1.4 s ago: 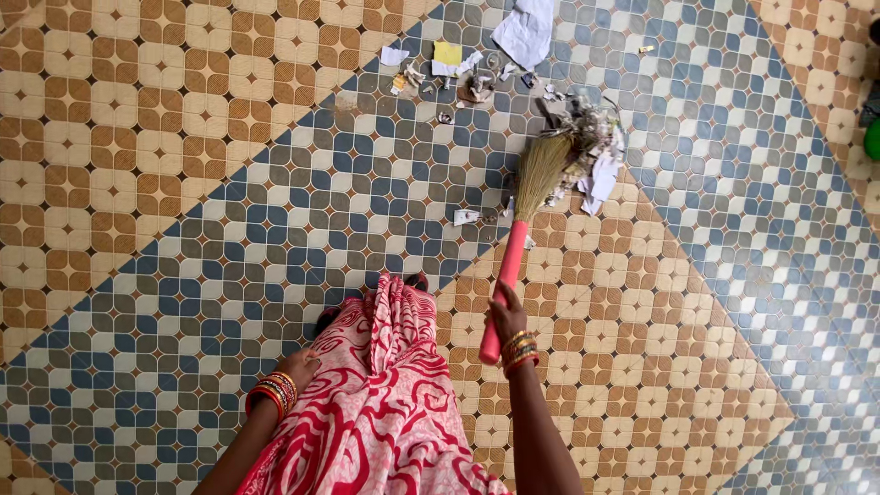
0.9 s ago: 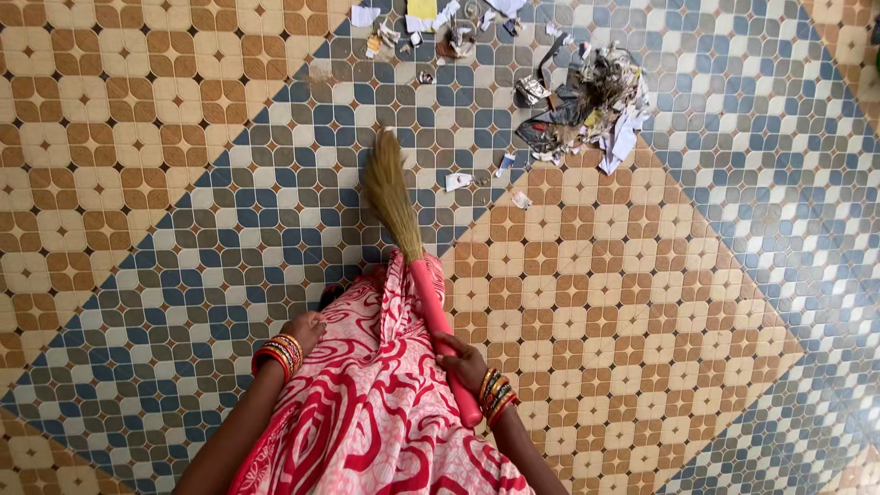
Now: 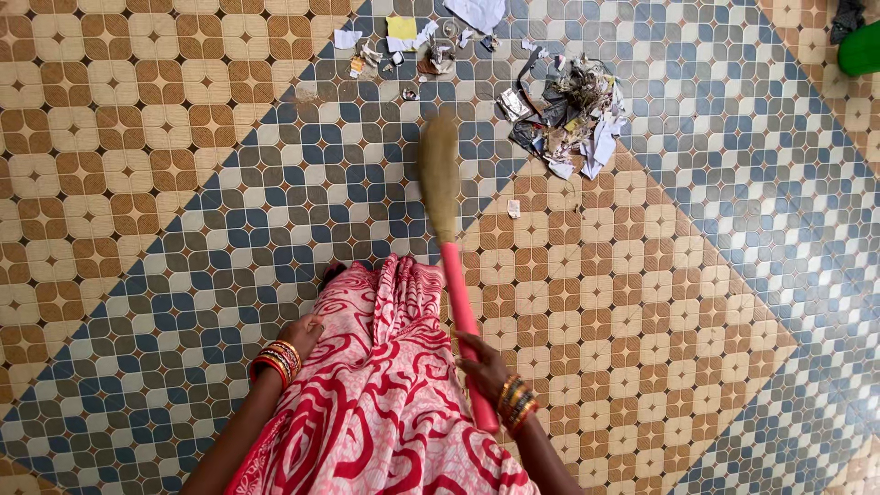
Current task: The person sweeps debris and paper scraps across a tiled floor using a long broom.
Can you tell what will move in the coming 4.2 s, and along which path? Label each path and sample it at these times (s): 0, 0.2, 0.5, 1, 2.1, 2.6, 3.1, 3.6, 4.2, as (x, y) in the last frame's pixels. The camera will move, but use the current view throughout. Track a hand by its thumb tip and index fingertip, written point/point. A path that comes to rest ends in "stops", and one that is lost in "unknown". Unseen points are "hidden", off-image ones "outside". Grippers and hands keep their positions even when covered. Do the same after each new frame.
grass broom with pink handle: (450, 254) (380, 252) (427, 230) (431, 198) (457, 134) (277, 94) (386, 63) (390, 69) (176, 51)
left hand: (323, 323)/(321, 318) (315, 320)/(313, 314) (299, 306)/(296, 300) (278, 254)/(276, 250) (246, 203)/(246, 199) (232, 204)/(233, 202) (227, 196)/(230, 194) (239, 191)/(241, 190) (220, 205)/(220, 210)
right hand: (458, 358)/(456, 331) (411, 333)/(406, 311) (435, 301)/(436, 282) (427, 304)/(429, 272) (424, 216)/(437, 193) (317, 188)/(311, 166) (377, 131)/(381, 118) (364, 149)/(375, 127) (231, 124)/(219, 111)

